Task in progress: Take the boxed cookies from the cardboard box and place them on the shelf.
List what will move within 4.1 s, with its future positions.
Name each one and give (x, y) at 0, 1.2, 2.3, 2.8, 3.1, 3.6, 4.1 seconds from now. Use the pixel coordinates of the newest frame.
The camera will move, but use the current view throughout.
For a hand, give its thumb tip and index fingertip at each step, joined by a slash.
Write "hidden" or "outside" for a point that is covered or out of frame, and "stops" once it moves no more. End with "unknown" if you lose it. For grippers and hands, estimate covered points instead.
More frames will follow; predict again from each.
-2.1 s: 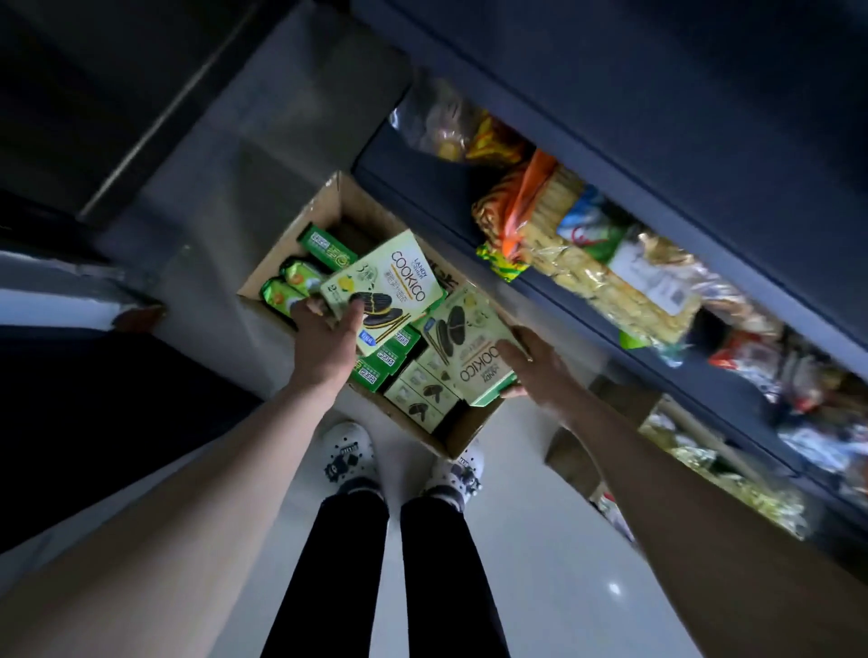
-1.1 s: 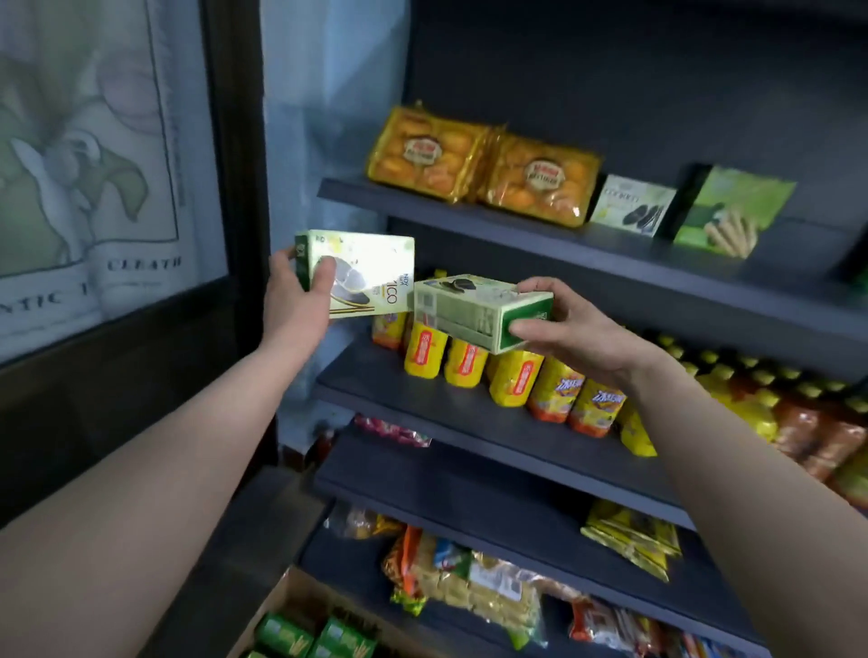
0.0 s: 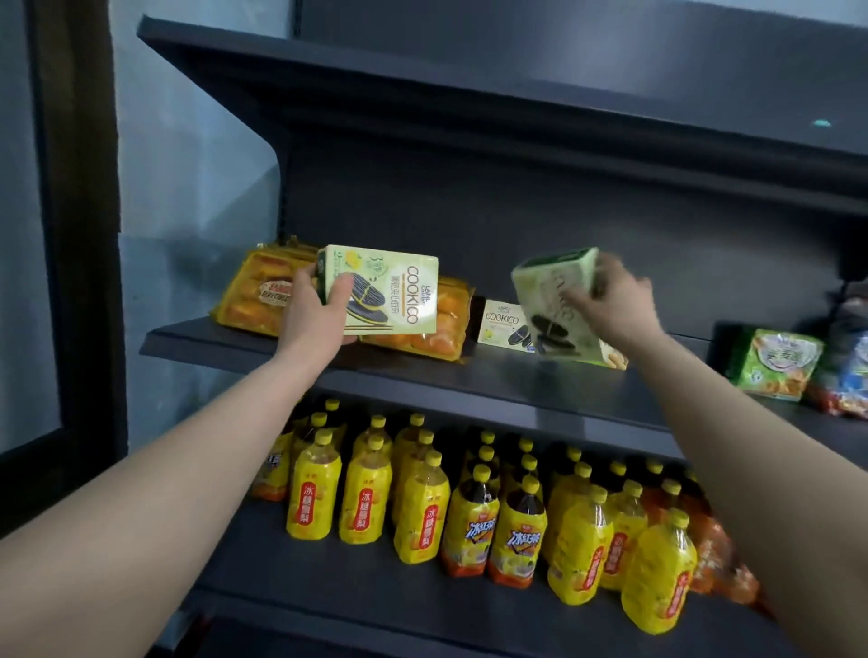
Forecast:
pale green Cookico cookie box: (380, 290) (447, 319) (539, 295) (532, 356) (529, 351) (529, 342) (526, 337)
pale green Cookico cookie box: (559, 307) (518, 309) stops
left hand: (345, 272)/(326, 266) (425, 347)/(440, 304) (430, 303)/(425, 288) (500, 369)/(475, 326) (496, 361)/(490, 331) (492, 343)/(496, 324) (489, 339)/(497, 314)
right hand: (566, 288)/(589, 270) (486, 286)/(492, 302) (537, 267)/(557, 243) (554, 377)/(538, 323) (563, 360)/(549, 317) (556, 349)/(543, 310) (545, 346)/(541, 308)

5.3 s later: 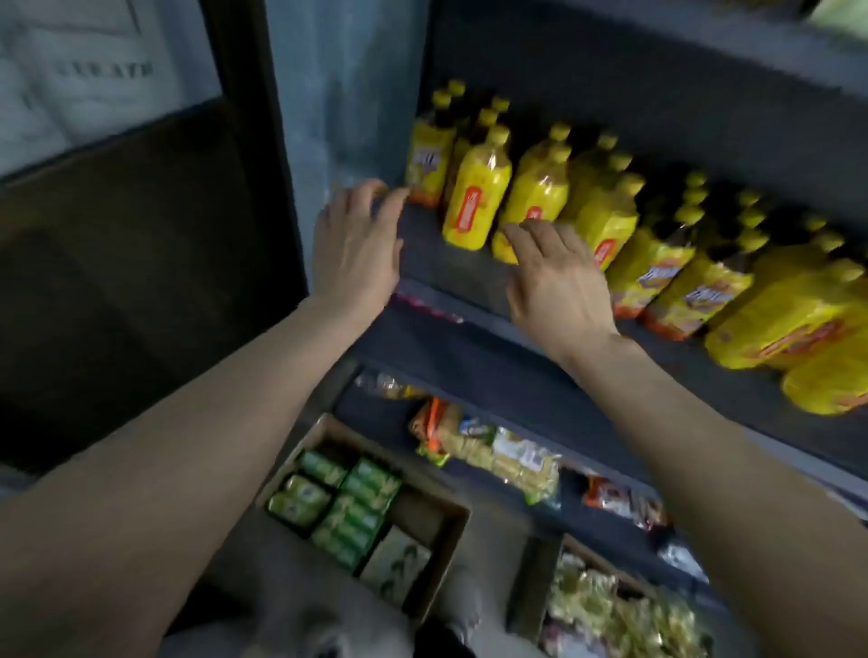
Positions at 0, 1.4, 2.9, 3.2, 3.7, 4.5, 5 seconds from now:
pale green Cookico cookie box: (410, 551) (411, 543) (449, 419) (494, 346) outside hidden outside
pale green Cookico cookie box: (396, 566) (400, 586) (374, 400) (384, 311) outside outside outside
left hand: (393, 240)/(396, 191) (382, 565)/(395, 542) (367, 403)/(338, 365) (377, 304)/(349, 245) (460, 5)/outside outside outside
right hand: (519, 275)/(513, 230) (420, 557)/(420, 531) (476, 415)/(466, 389) (495, 343)/(500, 319) (678, 152)/(701, 19) outside outside

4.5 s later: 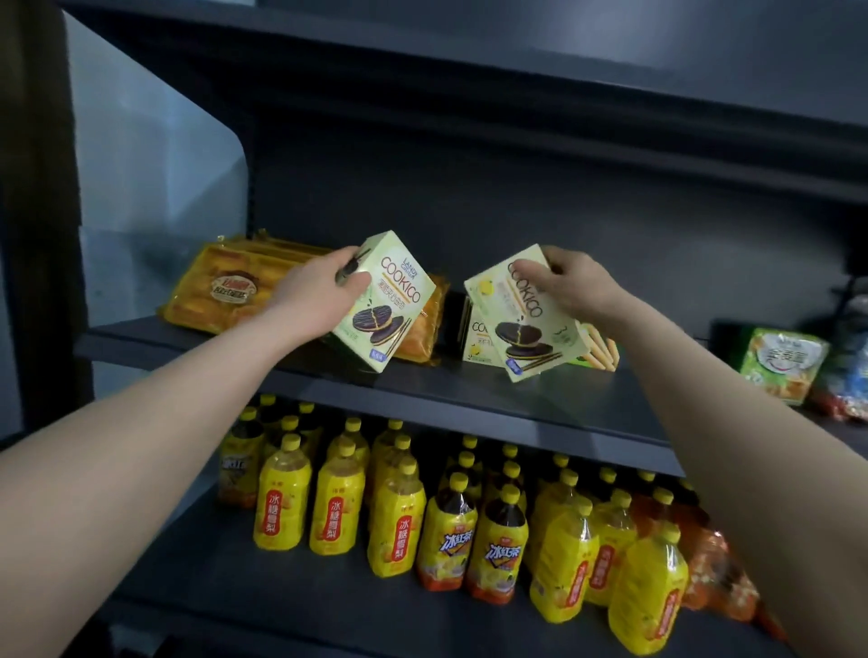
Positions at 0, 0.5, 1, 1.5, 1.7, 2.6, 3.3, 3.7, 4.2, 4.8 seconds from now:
pale green Cookico cookie box: (526, 312) (521, 335) (543, 353) stops
pale green Cookico cookie box: (384, 300) (400, 316) (427, 326) (474, 309) (476, 298) (518, 305) (506, 356) (509, 354) (544, 338) (544, 338)
left hand: (364, 269)/(355, 237) (397, 280)/(389, 256) (441, 288)/(442, 270) (468, 324)/(497, 274) (484, 329)/(487, 251) (445, 315)/(432, 269) (487, 369)/(470, 328) (458, 356)/(457, 321) (261, 445)/(266, 406) outside
right hand: (514, 259)/(522, 278) (511, 366)/(516, 309) (522, 304)/(515, 276) (519, 269)/(494, 300) (510, 299)/(507, 286) (542, 273)/(548, 261) (535, 365)/(530, 316) (534, 355)/(536, 309) (346, 449)/(349, 409) outside

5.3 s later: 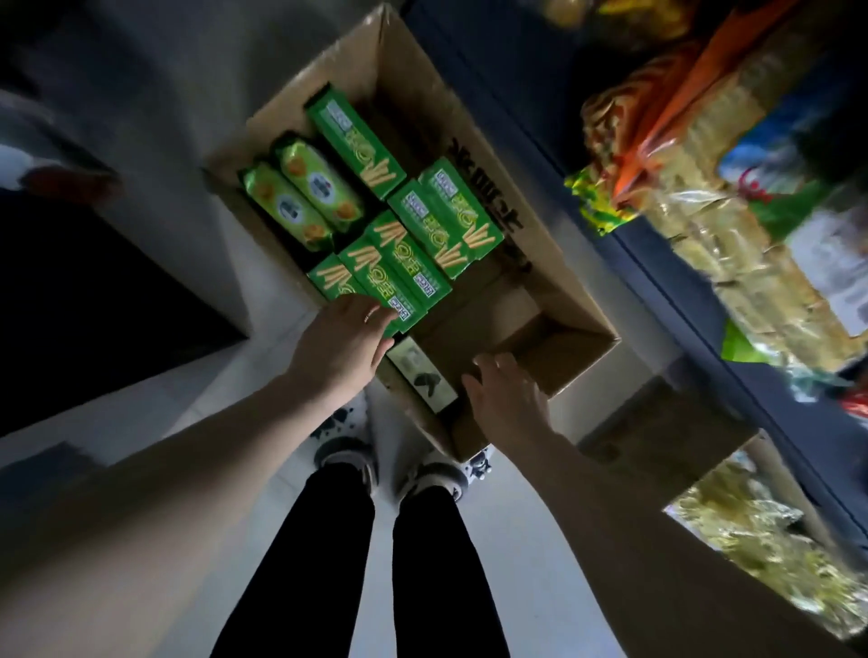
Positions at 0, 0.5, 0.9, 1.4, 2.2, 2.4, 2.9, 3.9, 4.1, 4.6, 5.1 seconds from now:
pale green Cookico cookie box: (422, 374) (416, 364) (468, 349) hidden hidden hidden hidden hidden hidden hidden hidden
left hand: (383, 339)/(384, 315) (378, 321)/(388, 299) (362, 340)/(385, 298) unknown
right hand: (464, 369)/(474, 362) (421, 391)/(437, 351) (497, 340)/(496, 345) outside unknown

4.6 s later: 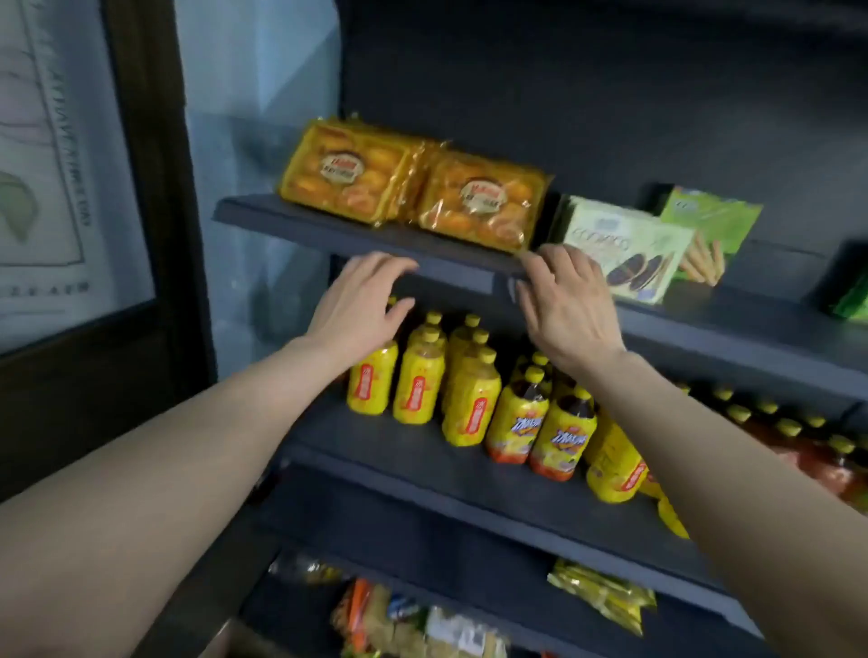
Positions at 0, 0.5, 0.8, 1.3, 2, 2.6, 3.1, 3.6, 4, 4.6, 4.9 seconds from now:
green wafer roll box: outside outside outside outside outside outside outside outside (367, 610) (538, 494) (682, 471)
green wafer roll box: outside outside outside outside outside outside outside outside (271, 619) (391, 490) (478, 404)
left hand: (410, 300)/(410, 263) (225, 569)/(227, 538) outside outside outside outside outside outside (245, 585)/(236, 585) (377, 423)/(367, 400) (487, 318)/(467, 285)
right hand: (523, 279)/(528, 258) (349, 545)/(350, 525) outside outside outside outside outside outside (372, 628)/(397, 599) (573, 471)/(566, 422) (701, 393)/(708, 381)

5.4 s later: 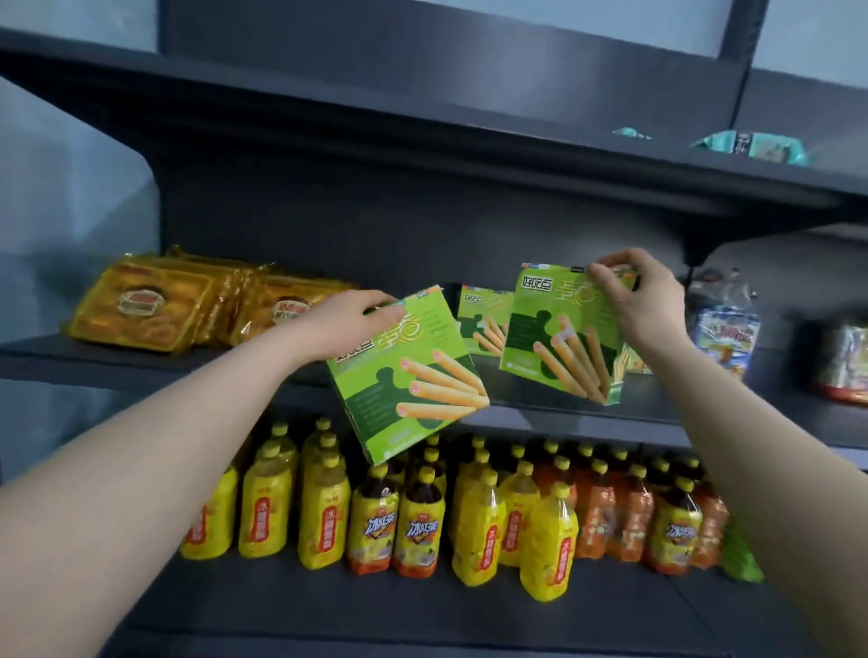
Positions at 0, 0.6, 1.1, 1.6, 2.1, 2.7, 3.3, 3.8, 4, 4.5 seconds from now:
green wafer roll box: (567, 331) (490, 329) (482, 324) (472, 318) hidden hidden hidden hidden hidden hidden
green wafer roll box: (406, 374) (422, 342) (475, 344) (522, 324) (491, 330) (494, 328) (482, 324) hidden hidden hidden
left hand: (404, 307)/(403, 306) (406, 291)/(410, 300) (479, 291)/(479, 287) (466, 347)/(451, 278) (453, 367)/(450, 308) (454, 364)/(449, 308) (346, 384)/(343, 337) outside outside outside
right hand: (591, 264)/(598, 269) (516, 311)/(505, 290) (516, 275)/(492, 277) (552, 296)/(555, 280) (510, 328)/(522, 294) (487, 329)/(502, 292) (413, 338)/(420, 311) outside/(210, 630) outside outside

